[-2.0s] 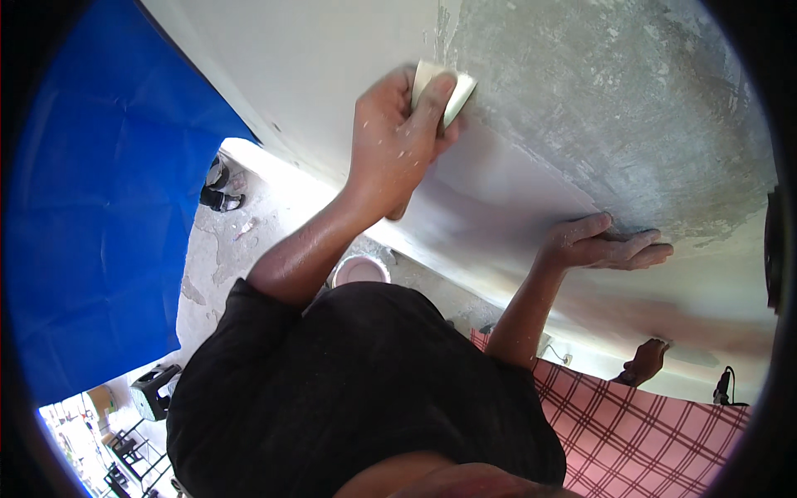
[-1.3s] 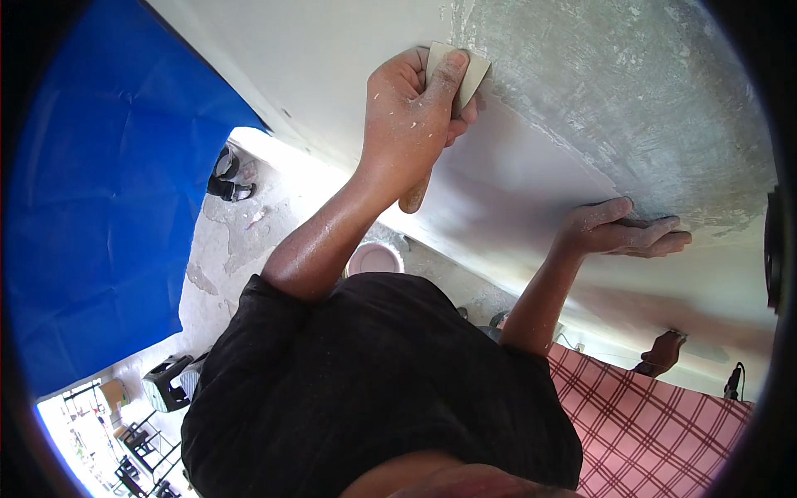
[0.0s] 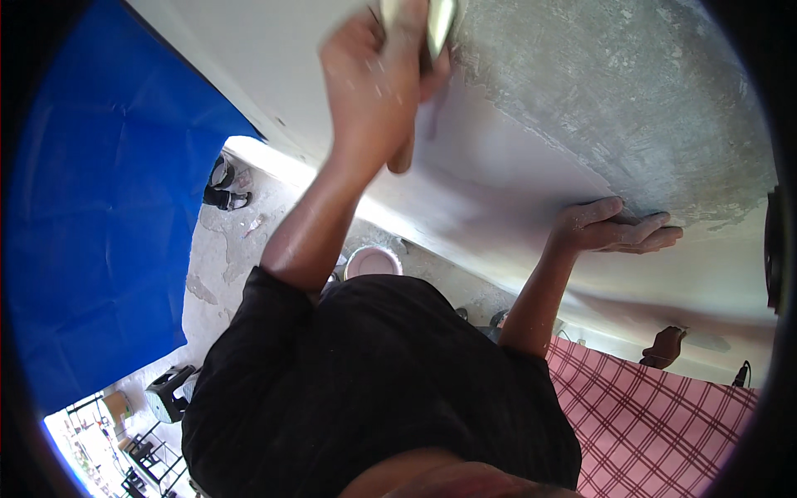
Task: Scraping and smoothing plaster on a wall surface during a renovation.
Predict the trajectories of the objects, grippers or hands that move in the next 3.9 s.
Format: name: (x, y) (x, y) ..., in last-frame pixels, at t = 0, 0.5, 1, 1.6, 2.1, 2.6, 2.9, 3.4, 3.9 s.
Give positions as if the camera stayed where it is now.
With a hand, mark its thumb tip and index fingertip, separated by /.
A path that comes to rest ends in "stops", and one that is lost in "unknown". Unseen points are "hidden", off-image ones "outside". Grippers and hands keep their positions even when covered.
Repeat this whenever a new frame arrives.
metal putty knife with wooden handle: (413, 62) (427, 53) (429, 81) (437, 81) (460, 76) (468, 61) (457, 59) (456, 64) (465, 21)
left hand: (426, 4)/(433, 51) outside/(453, 34) (452, 24)/(452, 67) (460, 20)/(466, 59) (495, 18)/(490, 56) (502, 3)/(497, 51) outside/(484, 49) (488, 1)/(484, 47) outside/(488, 13)

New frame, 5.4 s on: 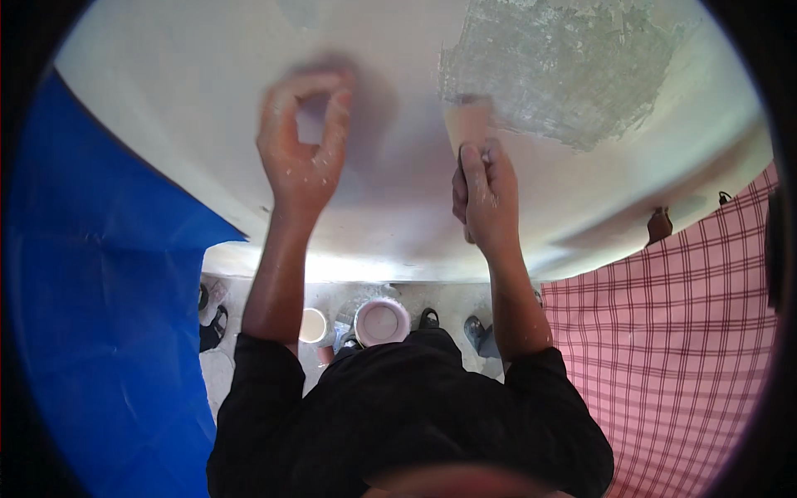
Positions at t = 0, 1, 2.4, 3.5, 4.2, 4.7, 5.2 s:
metal putty knife with wooden handle: (472, 152) (470, 123) (578, 115) (651, 88) (645, 90) (641, 86) (632, 86)
left hand: (344, 100)/(336, 84) (362, 80)/(334, 39) (489, 45)/outside (419, 123)/(391, 69) unknown
right hand: (465, 150)/(463, 161) (465, 111)/(455, 120) (565, 122)/(602, 95) (640, 91)/(650, 56) (636, 100)/(646, 59) (634, 98)/(643, 58) (619, 93)/(629, 52)

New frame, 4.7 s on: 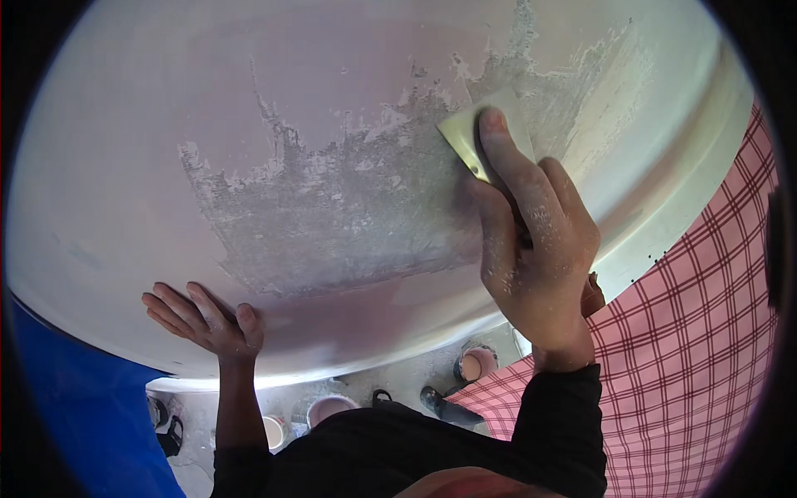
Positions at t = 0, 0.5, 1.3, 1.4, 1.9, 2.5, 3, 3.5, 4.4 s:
metal putty knife with wooden handle: (497, 172) (481, 177) (475, 174) (476, 168) (475, 155) (478, 176) (477, 170) (469, 148) (475, 142)
right hand: (490, 191)/(491, 123) (466, 191)/(465, 122) (468, 195)/(460, 118) (475, 195)/(468, 121) (469, 182)/(464, 106) (463, 190)/(455, 117) (462, 175)/(459, 115) (460, 168)/(462, 104) (453, 152)/(463, 95)

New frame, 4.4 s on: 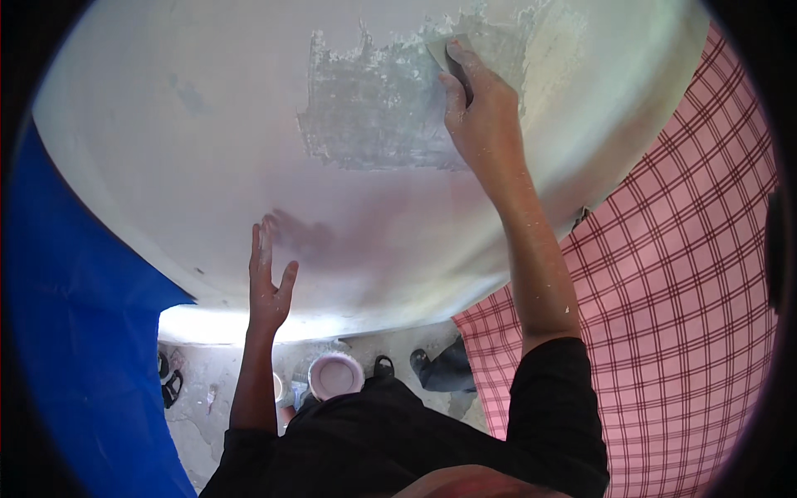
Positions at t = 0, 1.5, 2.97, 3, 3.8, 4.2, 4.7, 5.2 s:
metal putty knife with wooden handle: (457, 72) (309, 239) (395, 101) (396, 103) (387, 104) (469, 175) (486, 170) (496, 176)
left hand: (291, 263)/(267, 225) (294, 216)/(305, 237) (389, 53)/(375, 73) (389, 53)/(375, 73) (384, 63)/(379, 82) (471, 174)/(468, 168) (434, 134)/(429, 107) (457, 148)/(461, 119)
right hand: (444, 77)/(449, 46) (370, 212)/(398, 209) (499, 169)/(510, 150) (498, 169)/(508, 151) (484, 178)/(491, 159) (464, 216)/(479, 178) (474, 167)/(474, 165) (487, 172)/(483, 170)

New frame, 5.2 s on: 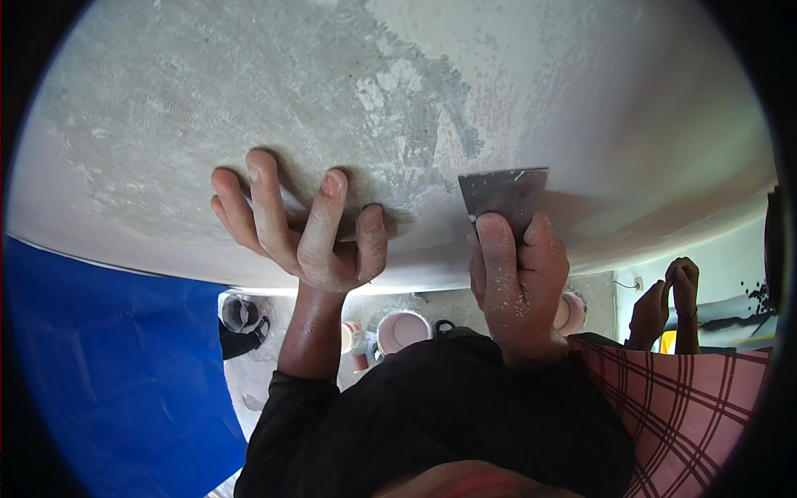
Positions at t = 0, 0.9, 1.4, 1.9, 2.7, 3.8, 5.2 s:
metal putty knife with wooden handle: (501, 227) (520, 234) (507, 239) (525, 269) (514, 263) (532, 255) (536, 249)
left hand: (375, 212)/(344, 171) (426, 226)/(413, 186) (371, 232)/(363, 203) (238, 270)/(190, 257) (248, 256)/(204, 248) (278, 260)/(236, 253) (343, 307)/(331, 289)
right hand: (475, 224)/(479, 210) (499, 228)/(497, 222) (500, 223)/(492, 243) (532, 240)/(510, 271) (522, 227)/(503, 261) (542, 210)/(520, 243) (540, 212)/(523, 240)

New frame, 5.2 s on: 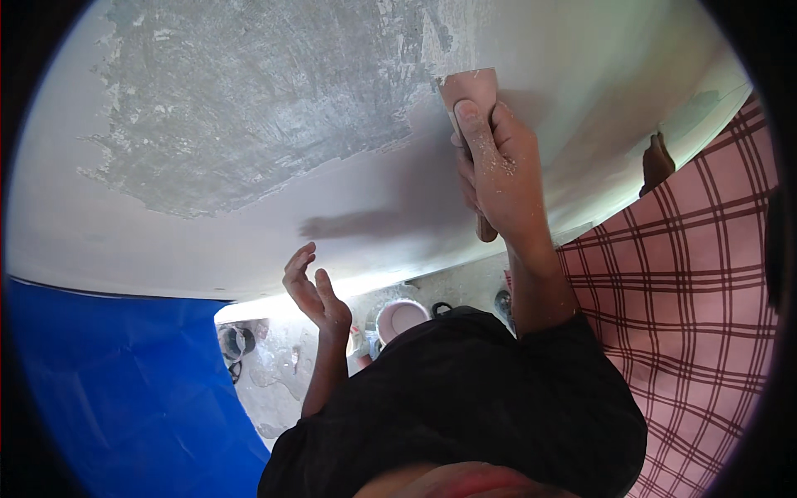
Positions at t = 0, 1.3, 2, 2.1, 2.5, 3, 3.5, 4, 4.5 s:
metal putty knife with wooden handle: (476, 139) (401, 199) (404, 175) (393, 173) (381, 168) (381, 171) (400, 172) (407, 157) (433, 194)
left hand: (321, 270)/(306, 255) (370, 175)/(411, 165) (381, 125)/(416, 151) (371, 121)/(409, 149) (362, 118)/(401, 148) (367, 122)/(401, 162) (384, 125)/(417, 158) (384, 125)/(412, 129) (186, 181)/(239, 194)
right hand: (465, 103)/(463, 138) (441, 219)/(432, 203) (516, 124)/(562, 88) (510, 129)/(554, 91) (499, 131)/(543, 92) (486, 137)/(521, 97) (500, 147)/(520, 112) (434, 223)/(448, 170) (429, 217)/(409, 194)

